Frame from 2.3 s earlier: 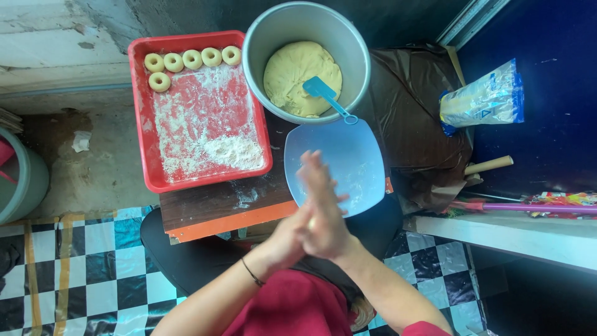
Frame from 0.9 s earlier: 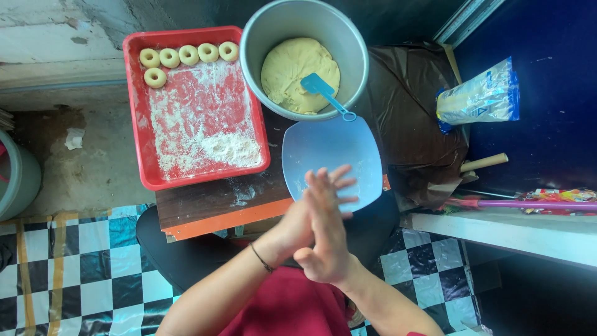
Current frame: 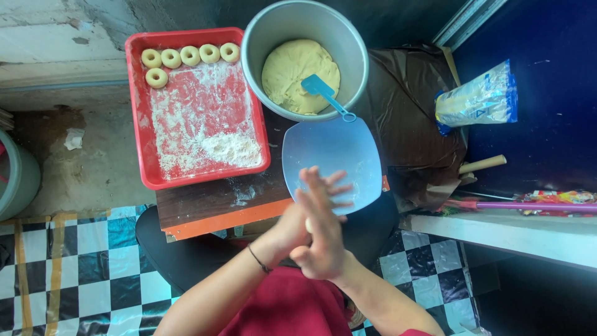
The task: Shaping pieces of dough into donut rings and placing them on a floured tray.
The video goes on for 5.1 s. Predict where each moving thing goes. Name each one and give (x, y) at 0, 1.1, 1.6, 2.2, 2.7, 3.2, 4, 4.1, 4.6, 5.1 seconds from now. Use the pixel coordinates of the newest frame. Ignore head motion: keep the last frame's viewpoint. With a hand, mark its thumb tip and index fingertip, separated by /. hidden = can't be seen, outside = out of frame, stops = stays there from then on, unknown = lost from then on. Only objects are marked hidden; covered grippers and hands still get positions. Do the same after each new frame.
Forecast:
small dough ball: (310, 225) (330, 222) (322, 220) (312, 218) (316, 223) (320, 229) (335, 220) (314, 227) (332, 219) (328, 216)
left hand: (317, 183)/(338, 170) (327, 199)/(341, 171) (322, 199)/(336, 165) (313, 171)/(334, 166) (297, 166)/(327, 146) (323, 190)/(352, 181) (326, 200)/(354, 206) (325, 193)/(341, 165) (334, 191)/(361, 193) (331, 186)/(329, 154)
right hand: (290, 258)/(294, 188) (345, 216)/(347, 151) (317, 243)/(319, 177) (303, 240)/(317, 163) (296, 261)/(298, 195) (315, 259)/(326, 191) (339, 222)/(348, 153) (308, 267)/(310, 206) (331, 236)/(350, 151) (344, 226)/(345, 151)

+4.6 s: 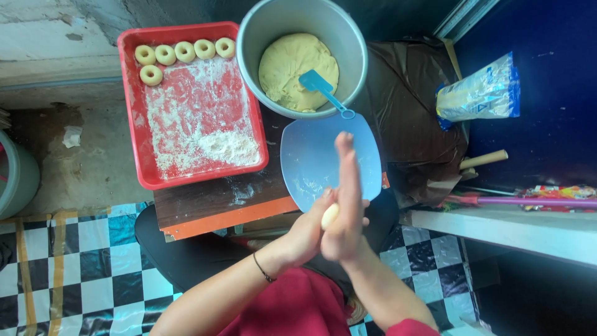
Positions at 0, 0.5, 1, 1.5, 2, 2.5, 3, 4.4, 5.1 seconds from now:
small dough ball: (330, 217) (326, 214) (331, 226) (345, 229) (329, 225) (323, 222) (336, 223) (319, 221) (332, 228)
left hand: (333, 189)/(359, 191) (329, 185)/(327, 152) (332, 185)/(337, 147) (340, 206)/(356, 175) (335, 193)/(343, 158) (323, 182)/(340, 156) (331, 201)/(353, 179) (313, 182)/(334, 156) (332, 198)/(352, 175)
right hand: (329, 235)/(347, 149) (342, 225)/(343, 148) (366, 264)/(354, 180) (395, 260)/(418, 168) (343, 248)/(352, 168) (344, 259)/(343, 185) (362, 252)/(373, 166) (321, 248)/(325, 170) (343, 258)/(358, 170)

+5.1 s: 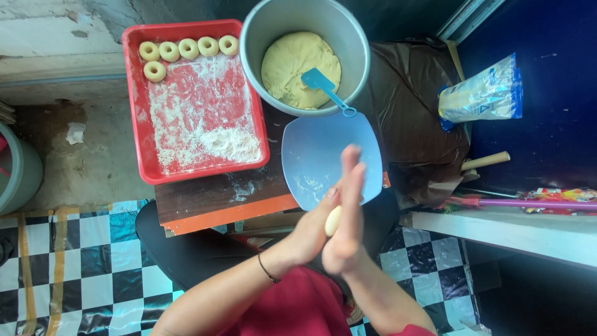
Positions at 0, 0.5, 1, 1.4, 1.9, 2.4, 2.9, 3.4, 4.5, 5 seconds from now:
small dough ball: (334, 221) (333, 213) (318, 219) (316, 214) (314, 209) (321, 209) (310, 188) (324, 184) hidden hidden
left hand: (334, 191)/(354, 170) (331, 182)/(353, 159) (318, 172)/(340, 150) (328, 188)/(340, 159) (312, 159)/(337, 143) (323, 169)/(346, 155) (308, 162)/(331, 157) (299, 151)/(338, 143) (293, 146)/(335, 142) (296, 153)/(337, 148)
right hand: (345, 250)/(360, 163) (350, 234)/(356, 151) (328, 254)/(326, 183) (337, 225)/(348, 147) (318, 254)/(320, 168) (321, 250)/(328, 156) (390, 190)/(391, 148) (322, 194)/(323, 168) (288, 226)/(298, 174) (289, 214)/(295, 176)

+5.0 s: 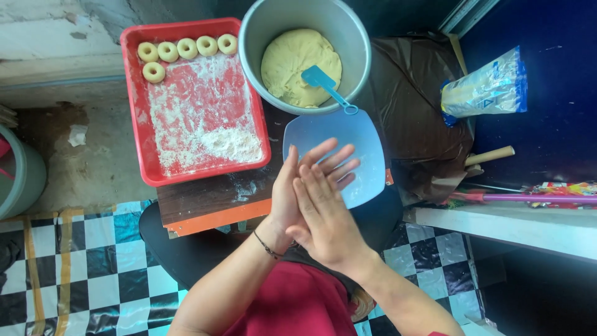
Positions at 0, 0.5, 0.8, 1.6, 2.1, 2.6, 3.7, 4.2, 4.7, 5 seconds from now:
small dough ball: hidden (315, 185) (309, 190) hidden hidden hidden hidden hidden (330, 231) (329, 217)
left hand: (294, 151)/(336, 146) (290, 149)/(332, 141) (292, 151)/(334, 150) (272, 200)/(312, 149) (306, 209)/(334, 162) (304, 168)/(343, 158) (287, 265)/(316, 178) (305, 174)/(340, 155) (340, 208)/(356, 172) (336, 188)/(350, 156)
right hand: (288, 214)/(294, 175) (315, 193)/(317, 164) (338, 185)/(333, 163) (269, 244)/(285, 166) (309, 215)/(313, 143) (288, 266)/(284, 201) (290, 281)/(290, 200) (295, 261)/(303, 187) (326, 267)/(358, 166) (315, 255)/(331, 171)

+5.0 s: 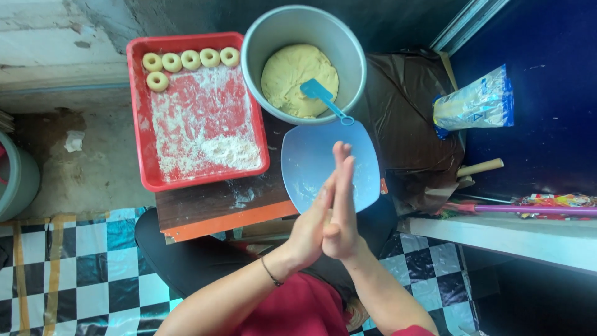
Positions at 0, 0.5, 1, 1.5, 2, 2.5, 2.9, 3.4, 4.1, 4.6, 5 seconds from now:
small dough ball: (329, 217) (325, 221) (323, 203) (341, 210) (326, 214) (343, 220) (349, 222) (347, 224) hidden hidden hidden
left hand: (336, 190)/(350, 160) (334, 176)/(332, 142) (323, 167)/(322, 135) (340, 186)/(337, 148) (329, 173)/(328, 136) (347, 192)/(346, 153) (355, 193)/(353, 152) (360, 186)/(360, 143) (317, 174)/(330, 150) (321, 194)/(336, 181) (285, 180)/(294, 174)
right hand: (315, 254)/(332, 173) (337, 253)/(355, 162) (355, 219)/(361, 143) (389, 219)/(390, 137) (355, 255)/(358, 165) (381, 220)/(388, 142) (395, 240)/(414, 155) (411, 256)/(428, 173) (329, 233)/(350, 161) (311, 192)/(327, 149) (309, 193)/(307, 180)

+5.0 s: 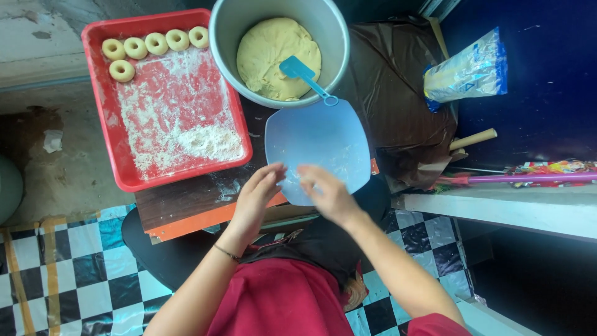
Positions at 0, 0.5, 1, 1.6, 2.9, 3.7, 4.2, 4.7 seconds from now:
left hand: (271, 173)/(281, 164) (279, 182)/(268, 169) (279, 180)/(273, 172) stops
right hand: (298, 184)/(295, 170) (329, 129)/(329, 113) (316, 135)/(313, 122) (295, 153)/(293, 138) (302, 131)/(307, 112) (326, 126)/(337, 110) (318, 125)/(325, 110) (323, 125)/(333, 108)

